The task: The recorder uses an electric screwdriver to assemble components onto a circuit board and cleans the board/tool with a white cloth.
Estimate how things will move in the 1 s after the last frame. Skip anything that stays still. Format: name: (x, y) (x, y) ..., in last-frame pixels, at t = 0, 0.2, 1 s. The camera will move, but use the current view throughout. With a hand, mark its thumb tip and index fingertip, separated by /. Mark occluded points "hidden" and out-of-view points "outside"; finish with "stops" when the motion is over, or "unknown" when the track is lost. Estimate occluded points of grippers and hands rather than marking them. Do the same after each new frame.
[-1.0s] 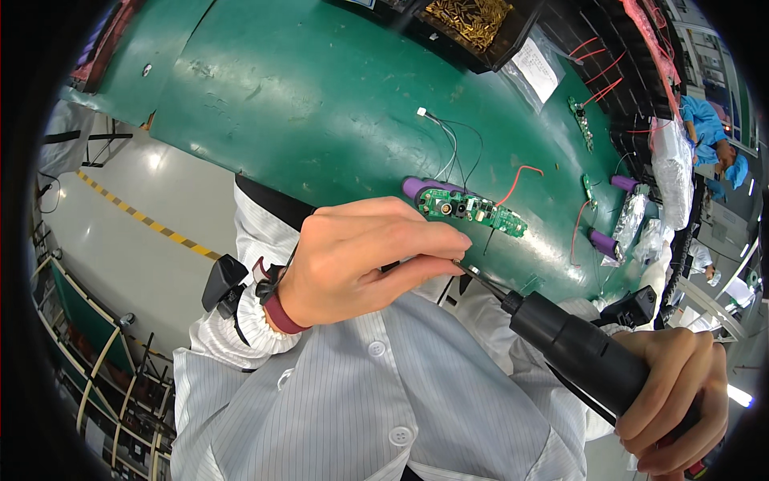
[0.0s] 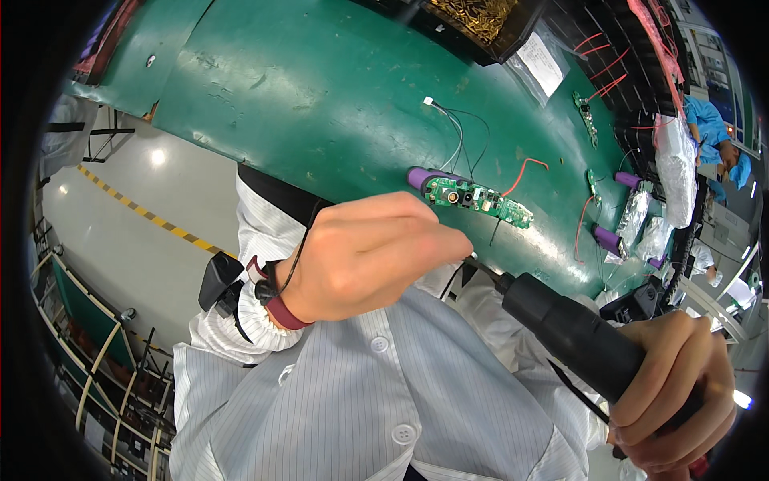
black electric screwdriver: (582, 340) (573, 341) (620, 297)
left hand: (435, 248)/(455, 238) (443, 257)/(471, 216) outside
right hand: outside/(653, 456) outside/(643, 469) (688, 420)/(675, 382)

